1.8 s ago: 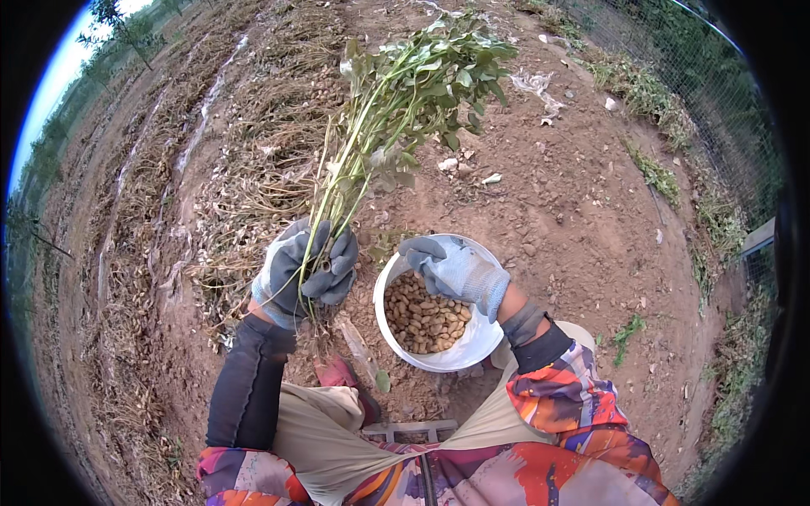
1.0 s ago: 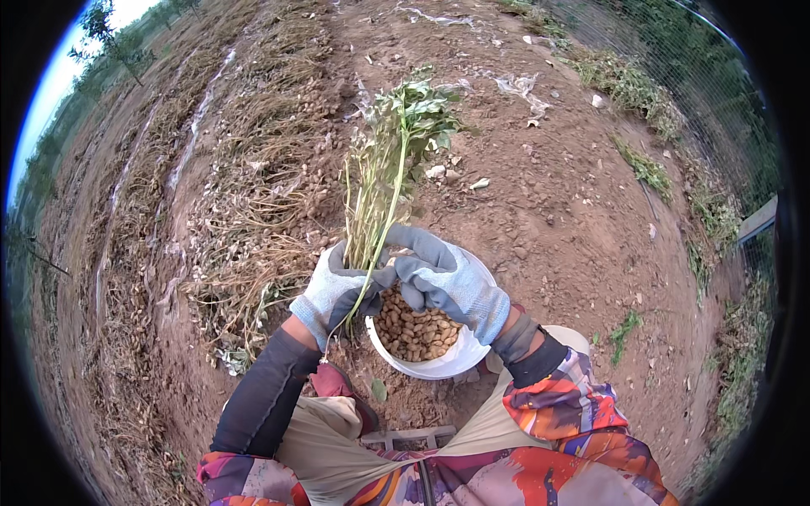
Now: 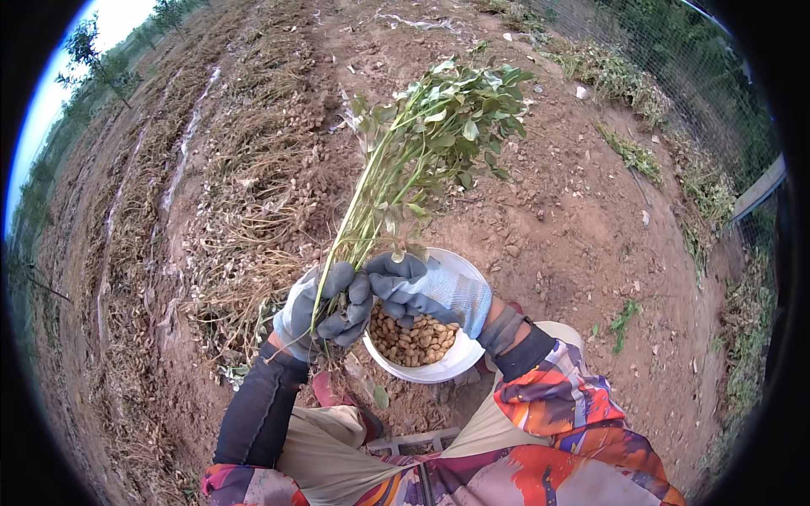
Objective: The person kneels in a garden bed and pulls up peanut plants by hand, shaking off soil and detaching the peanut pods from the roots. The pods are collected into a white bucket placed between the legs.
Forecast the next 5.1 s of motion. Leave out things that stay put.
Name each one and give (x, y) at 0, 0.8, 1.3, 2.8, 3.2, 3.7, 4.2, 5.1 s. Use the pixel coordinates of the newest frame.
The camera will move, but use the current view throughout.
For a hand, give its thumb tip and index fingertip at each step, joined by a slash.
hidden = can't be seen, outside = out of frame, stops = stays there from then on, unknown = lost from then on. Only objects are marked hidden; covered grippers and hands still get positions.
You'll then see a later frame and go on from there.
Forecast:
leafy green peanut plant: (402, 171) (402, 176) (355, 190) (279, 464) (293, 456) (288, 451) outside hidden
left hand: (335, 266)/(351, 296) (359, 278)/(360, 299) (344, 262)/(353, 278) (348, 505)/outside (361, 493)/(346, 501) (362, 477)/(325, 483) outside (315, 312)/(310, 289)
right hand: (374, 277)/(366, 281) (442, 216)/(434, 213) (426, 221)/(391, 244) (315, 337)/(302, 311) (330, 334)/(319, 310) (363, 340)/(342, 318) (364, 340)/(347, 318) (416, 301)/(410, 269)

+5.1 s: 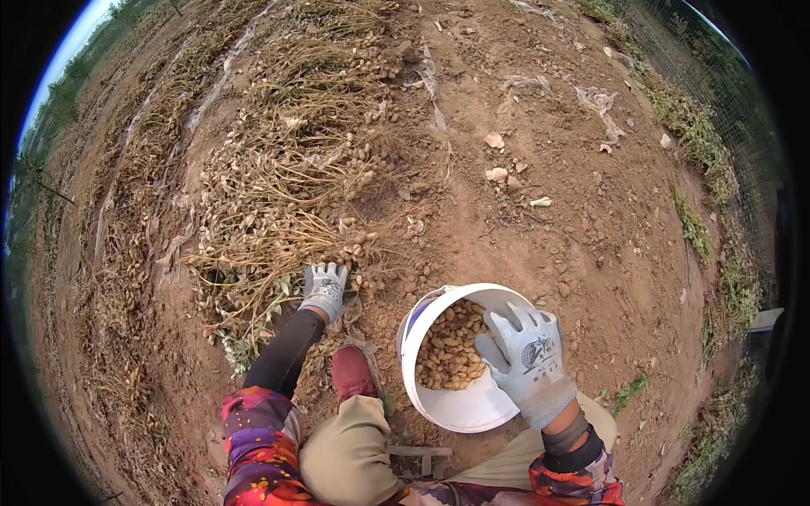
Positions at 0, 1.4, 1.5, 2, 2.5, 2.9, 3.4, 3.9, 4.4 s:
peanut plant with sparse pale green leaves: (272, 310) (316, 332) (332, 346) (257, 297) (311, 265) (320, 258) (326, 282) (336, 269) (513, 132)
left hand: (342, 297)/(342, 268) (371, 316)/(364, 302) (391, 342)/(387, 325) (337, 321)/(340, 309) (423, 360)/(440, 352) (517, 347)/(564, 314) (387, 406)/(421, 359) (398, 334)/(408, 319) (515, 290)/(491, 246)
right hand: (484, 358)/(490, 320) (440, 345)/(435, 322) (443, 338)/(438, 318) (495, 313)/(500, 290) (469, 401)/(446, 372) (538, 387)/(525, 358) (465, 390)/(444, 353) (453, 406)/(460, 333) (533, 337)/(531, 275)

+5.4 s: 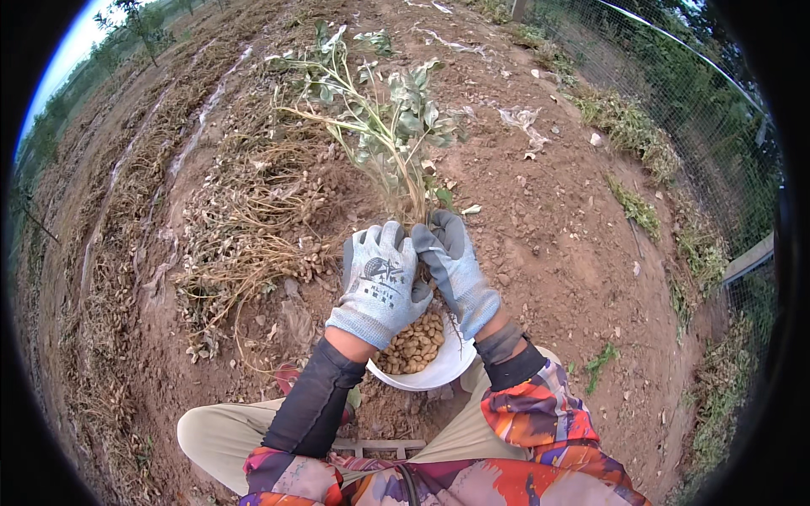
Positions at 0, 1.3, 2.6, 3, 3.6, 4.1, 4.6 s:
peanut plant with sparse pale green leaves: (392, 145) (464, 146) (389, 159) (397, 171) (393, 171) stops
left hand: (420, 288)/(413, 242) (411, 344)/(403, 316) (422, 273)/(414, 215) (405, 278)/(400, 258) (395, 257)/(403, 250) (385, 260)/(400, 252) (387, 250)/(399, 248)
right hand: (415, 231)/(428, 217) (470, 200)/(473, 191) (438, 235)/(420, 226) (435, 235)/(421, 226) (432, 228)/(422, 223) (429, 230)/(421, 216) (425, 234)/(412, 230)

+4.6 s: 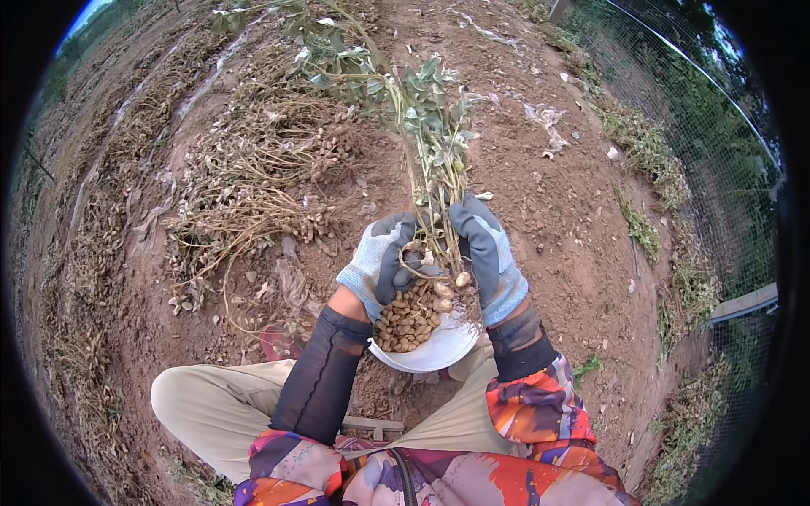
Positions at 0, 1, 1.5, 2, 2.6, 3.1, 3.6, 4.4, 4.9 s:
peanut plant with sparse pale green leaves: (428, 139) (478, 142) (460, 147) (470, 151) (480, 151) (455, 150) (466, 152) (437, 140) (291, 154)
left hand: (407, 218)/(419, 218) (410, 269)/(412, 256) (446, 313)/(435, 241) (442, 257)/(446, 247) (439, 250)/(449, 261) (429, 312)/(421, 296) (449, 278)/(442, 244) (362, 264)/(375, 263) (288, 214)/(299, 201)
right hand: (455, 208)/(439, 202) (488, 205)/(476, 212) (472, 209)/(466, 209) (471, 213)/(471, 209) (482, 217)/(454, 212) (472, 214)/(447, 218) (471, 203)/(470, 204) (437, 205)/(436, 203) (359, 234)/(359, 208)

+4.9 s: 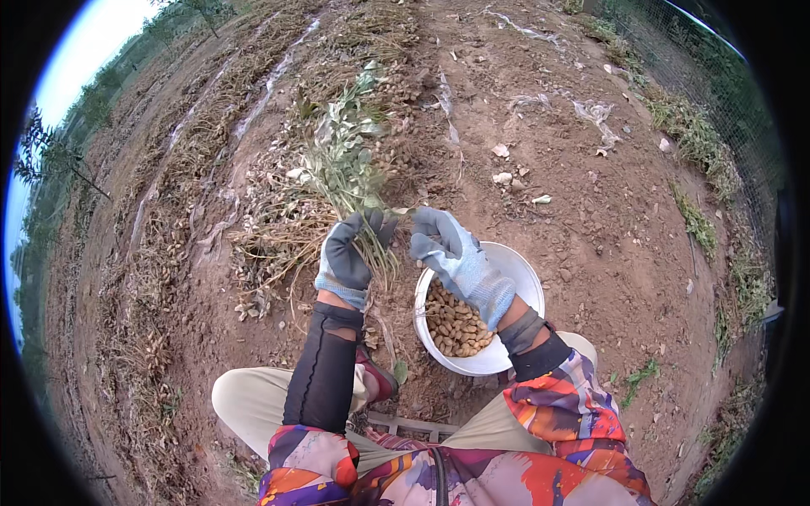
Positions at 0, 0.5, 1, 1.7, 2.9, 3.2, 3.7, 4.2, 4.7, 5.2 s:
peanut plant with sparse pale green leaves: (348, 171) (145, 187) hidden hidden hidden hidden hidden hidden hidden hidden
bushy peanut plant with dry brown stems: (285, 247) (285, 247) (285, 247) (285, 247) (285, 247) (285, 247) (311, 240) (325, 286) (326, 301) (326, 305)
left hand: (349, 226)/(359, 214) (148, 239)/(150, 229) (266, 487)/(266, 490) (338, 326)/(345, 320) (412, 220)/(414, 228) (427, 256)/(438, 228) (354, 254)/(354, 222) (401, 298)/(389, 272) (379, 320)/(371, 276) (388, 311)/(379, 291)
right hand: (416, 242)/(415, 218) (429, 251)/(436, 237) (459, 270)/(455, 246) (487, 281)/(485, 248) (478, 288)/(471, 248) (488, 259)/(485, 239) (470, 269)/(465, 246) (423, 283)/(416, 253) (415, 288)/(404, 258) (411, 294)/(396, 264)

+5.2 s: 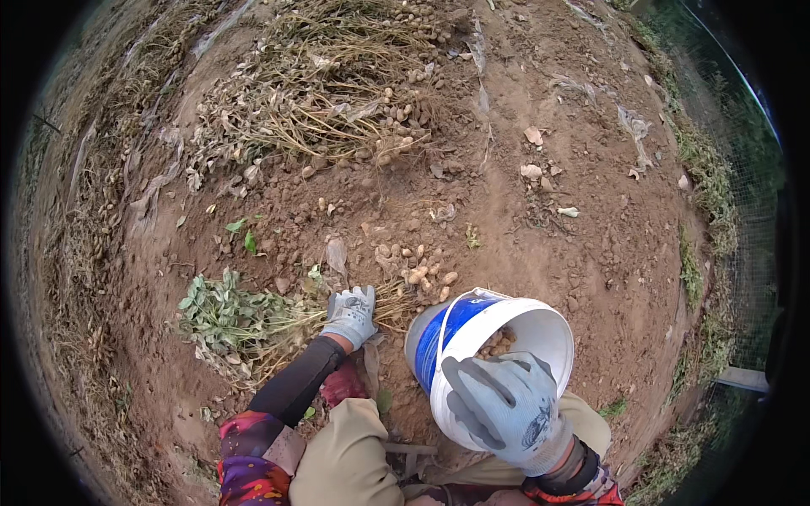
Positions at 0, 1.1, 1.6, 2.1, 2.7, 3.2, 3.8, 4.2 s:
bushy peanut plant with dry brown stems: (297, 320) (291, 338) (294, 332) (293, 332) (290, 351) (277, 348) (185, 271) (256, 310)
left hand: (376, 326)/(366, 298) (353, 316)/(344, 287) (351, 311)/(338, 295) (373, 322)/(354, 296) (373, 334)/(359, 308) (363, 344)/(364, 314) (301, 337)/(307, 271) (408, 411)/(417, 339)
right hand: (462, 411)/(450, 373) (569, 367)/(574, 329) (548, 370)/(555, 331) (536, 371)/(542, 339) (554, 361)/(557, 331) (540, 353)/(547, 323) (496, 402)/(518, 346) (454, 430)/(508, 331)

